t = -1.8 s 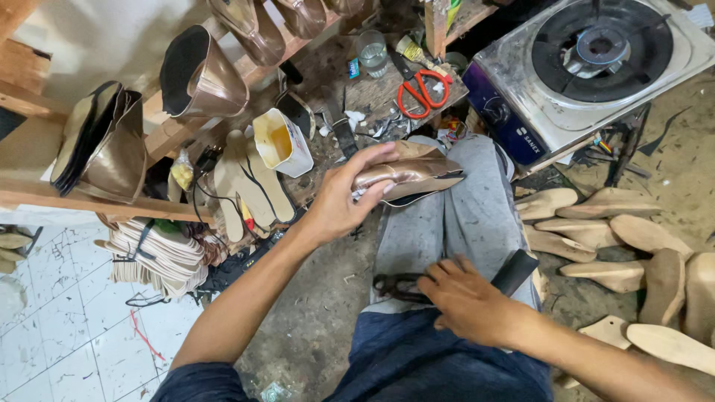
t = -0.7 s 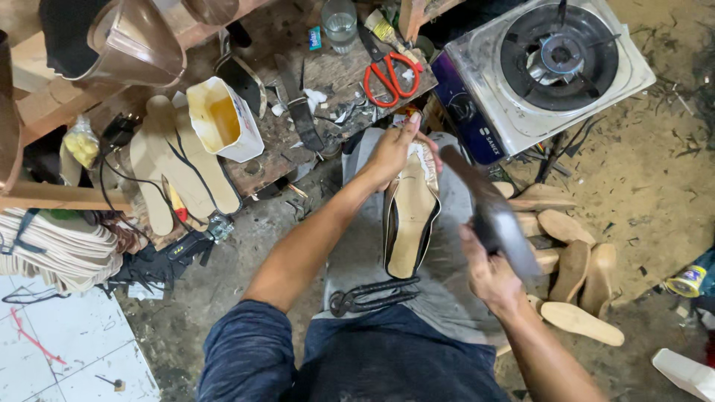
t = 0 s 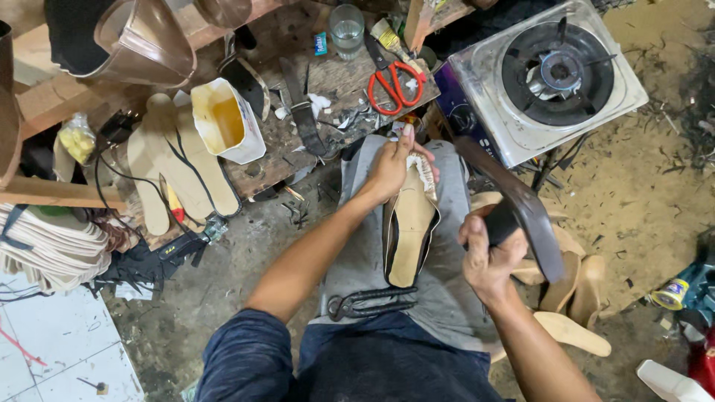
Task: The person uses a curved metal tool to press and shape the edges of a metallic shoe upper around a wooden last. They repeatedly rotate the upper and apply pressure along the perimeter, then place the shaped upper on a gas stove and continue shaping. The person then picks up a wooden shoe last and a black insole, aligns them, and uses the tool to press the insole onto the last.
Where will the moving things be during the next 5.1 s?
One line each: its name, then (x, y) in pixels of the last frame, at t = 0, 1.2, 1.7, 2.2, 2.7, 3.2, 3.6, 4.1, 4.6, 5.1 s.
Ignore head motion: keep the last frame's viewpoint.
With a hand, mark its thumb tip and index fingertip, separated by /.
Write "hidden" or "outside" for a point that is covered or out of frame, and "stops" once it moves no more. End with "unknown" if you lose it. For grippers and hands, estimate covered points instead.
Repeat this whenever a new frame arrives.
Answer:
bronze shoe upper on wooden last with insole: (410, 221) (412, 223) (412, 227) (410, 228) (411, 231) (410, 232) (415, 233) (413, 241) (443, 225) (428, 158)
curved metal hammer with black handle: (508, 212) (505, 212) (507, 238) (492, 217) (501, 208) (485, 182) (575, 145) (463, 279) (463, 348) (463, 348)
left hand: (404, 126)/(430, 159) (404, 128)/(435, 162) (408, 132)/(436, 163) (403, 134)/(432, 163) (400, 138)/(430, 162) (397, 140)/(429, 156) (393, 137)/(442, 140) (408, 173)/(430, 172) (390, 148)/(447, 145) (407, 203)/(397, 156)
right hand: (469, 213)/(470, 208) (486, 204)/(475, 215) (480, 235)/(473, 241) (469, 241)/(467, 254) (484, 229)/(470, 239) (474, 211)/(468, 228) (549, 198)/(535, 208) (462, 290)/(463, 278) (492, 251)/(464, 216) (410, 257)/(446, 206)

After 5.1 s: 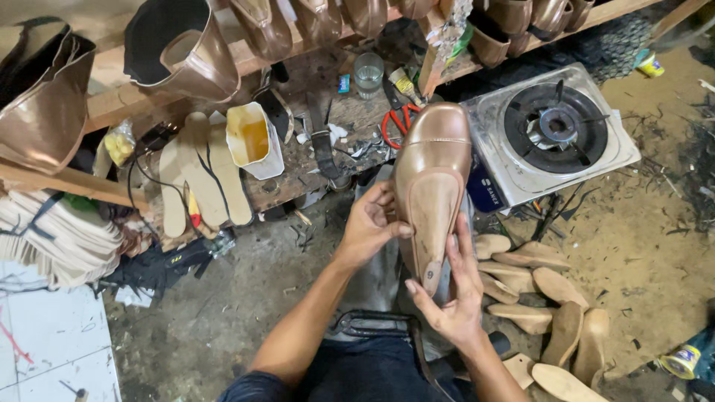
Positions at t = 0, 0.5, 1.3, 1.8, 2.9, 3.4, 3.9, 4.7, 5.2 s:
bronze shoe upper on wooden last with insole: (432, 190) (447, 241) (413, 243) (412, 245) stops
black metal lasting pincers: (374, 324) (374, 324) (374, 324) (374, 324) (357, 327) (382, 316) (464, 292) (445, 263) (444, 255)
left hand: (410, 230)/(404, 187) (414, 227)/(415, 228) (421, 230)/(420, 183) (420, 263)/(422, 188) (411, 267)/(426, 186) (412, 268)/(425, 189) (417, 278)/(430, 208) stops
right hand: (409, 283)/(447, 233) (450, 307)/(478, 286) (441, 232)/(439, 207) (430, 259)/(464, 222) (361, 358)/(363, 328) (376, 338)/(370, 315) (460, 309)/(443, 283) (430, 269)/(430, 260) (423, 263)/(426, 262)

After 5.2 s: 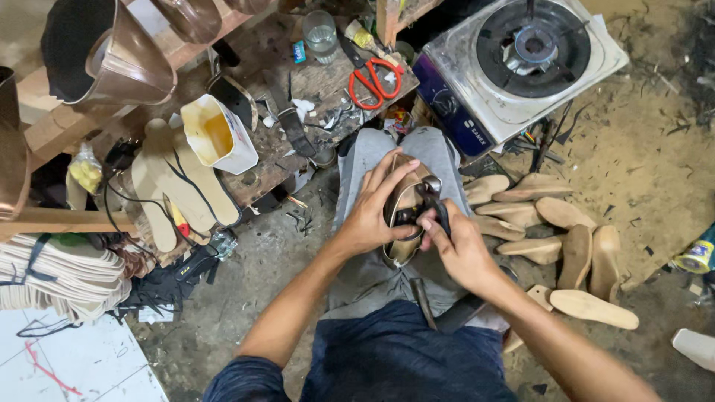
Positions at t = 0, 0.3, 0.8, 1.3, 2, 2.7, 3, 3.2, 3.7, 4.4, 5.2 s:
bronze shoe upper on wooden last with insole: (407, 210) (406, 212) (403, 218) (403, 218) (403, 219) (411, 193) (409, 216) (407, 226) (374, 116) (411, 120) (402, 166)
black metal lasting pincers: (437, 209) (415, 309) (419, 285) (419, 285) (419, 285) (419, 285) (419, 285) (419, 285) (414, 288) (443, 179) (445, 221)
left hand: (414, 235)/(415, 164) (410, 213)/(403, 163) (391, 197)/(402, 167) (390, 206)/(402, 175) (409, 225)/(399, 178) (421, 202)/(418, 163) (407, 231)/(394, 182) (409, 246)/(369, 200) (390, 145)/(372, 81) (414, 142)/(423, 90) (367, 188)/(351, 160)
right hand: (422, 221)/(424, 219) (428, 263)/(430, 247) (415, 216)/(419, 227) (412, 210)/(423, 232) (407, 212)/(426, 181) (431, 203)/(433, 186) (423, 237)/(436, 219) (425, 244)/(438, 234) (419, 299)/(412, 281) (443, 212)/(441, 189) (436, 219)/(427, 215)

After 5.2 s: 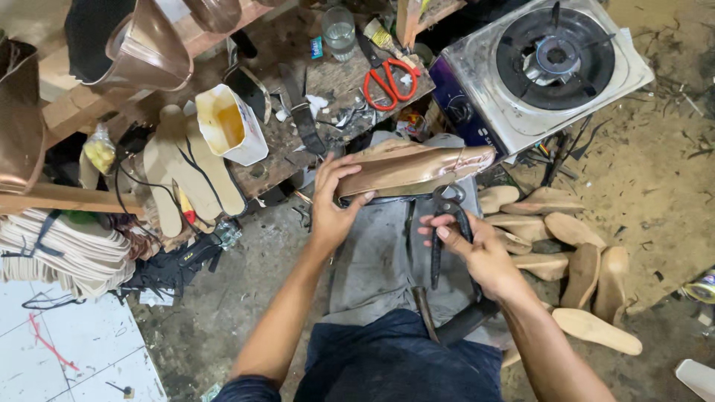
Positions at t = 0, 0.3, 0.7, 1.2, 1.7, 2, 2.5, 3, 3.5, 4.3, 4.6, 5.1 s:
bronze shoe upper on wooden last with insole: (411, 171) (416, 168) (418, 167) (416, 166) (413, 169) (416, 165) (413, 155) (416, 161) (413, 152) (411, 155) (408, 160) (406, 164)
black metal lasting pincers: (450, 229) (438, 227) (450, 203) (426, 217) (412, 218) (412, 212) (434, 201) (430, 201) (450, 183) stops
left hand: (374, 189)/(360, 161) (399, 192)/(402, 153) (390, 192)/(401, 156) (379, 194)/(395, 167) (377, 197)/(398, 173) (383, 202)/(400, 168) (398, 178)/(405, 140) (398, 185)/(408, 146) (405, 174)/(412, 130) (414, 172)/(423, 130) (414, 174)/(423, 132) (426, 169)/(432, 135)
right hand: (441, 226)/(432, 221) (441, 219)/(421, 209) (434, 207)/(445, 209) (419, 231)/(421, 223) (408, 235)/(421, 232) (407, 222)/(420, 220) (443, 230)/(443, 209) (440, 225)/(444, 209) (459, 215)/(459, 193) (461, 203)/(462, 188) (448, 211)/(447, 195) (465, 205)/(459, 193)

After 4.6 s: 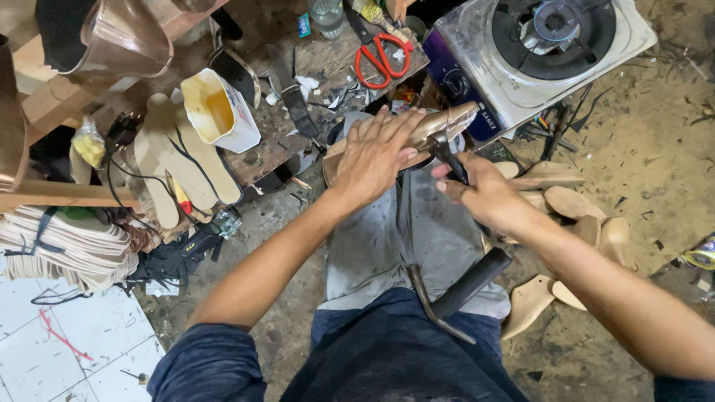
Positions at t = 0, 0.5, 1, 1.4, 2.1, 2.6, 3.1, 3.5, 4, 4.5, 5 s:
bronze shoe upper on wooden last with insole: (404, 138) (402, 143) (402, 143) (402, 145) (413, 159) (409, 162) (415, 161) (417, 158) stops
curved metal hammer with black handle: (460, 290) (460, 290) (460, 290) (464, 290) (539, 293) (501, 173) (465, 185) (461, 188) (454, 186) (432, 185) (458, 203)
black metal lasting pincers: (450, 162) (452, 158) (460, 157) (406, 276) (412, 281) stops
left hand: (411, 153)/(418, 109) (423, 147)/(427, 112) (427, 146)/(430, 110) (434, 147)/(432, 117) (407, 179)/(424, 133) (407, 181)/(421, 147) (408, 178)/(420, 146) (398, 179)/(387, 131) (382, 176)/(375, 144) stops
right hand: (446, 189)/(446, 173) (463, 183)/(457, 170) (461, 177)/(468, 165) (430, 293)/(420, 266) (568, 317)/(556, 293) (471, 199)/(474, 202) (451, 207)/(457, 199) (445, 203)/(450, 200) (441, 208)/(450, 204) (427, 207)/(434, 203) (428, 209)/(430, 205)

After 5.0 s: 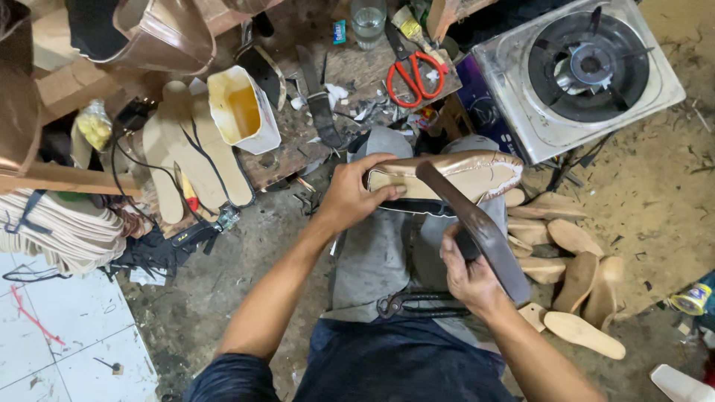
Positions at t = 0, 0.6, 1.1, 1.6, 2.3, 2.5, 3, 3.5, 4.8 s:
bronze shoe upper on wooden last with insole: (441, 181) (434, 183) (430, 183) (426, 181) (427, 191) (424, 201) (506, 193) (445, 167) (448, 157)
curved metal hammer with black handle: (475, 232) (483, 222) (513, 210) (537, 204) (512, 293) (482, 338) (514, 348) stops
black metal lasting pincers: (418, 305) (418, 305) (418, 305) (418, 305) (418, 305) (418, 305) (418, 305) (412, 300) (438, 201)
left hand: (399, 191)/(397, 157) (394, 192)/(390, 159) (390, 194)/(386, 160) (390, 192)/(385, 159) (385, 209)/(378, 169) (386, 228)/(386, 188) (447, 242)/(465, 183) (410, 182)/(426, 151) (416, 173)/(427, 155)
right hand: (442, 234)/(444, 229) (458, 231)/(466, 226) (481, 215)/(483, 226) (487, 222)/(489, 230) (491, 291)/(488, 279) (490, 296)/(501, 284) (430, 237)/(455, 198) (393, 302)/(387, 291) (424, 198)/(437, 202)

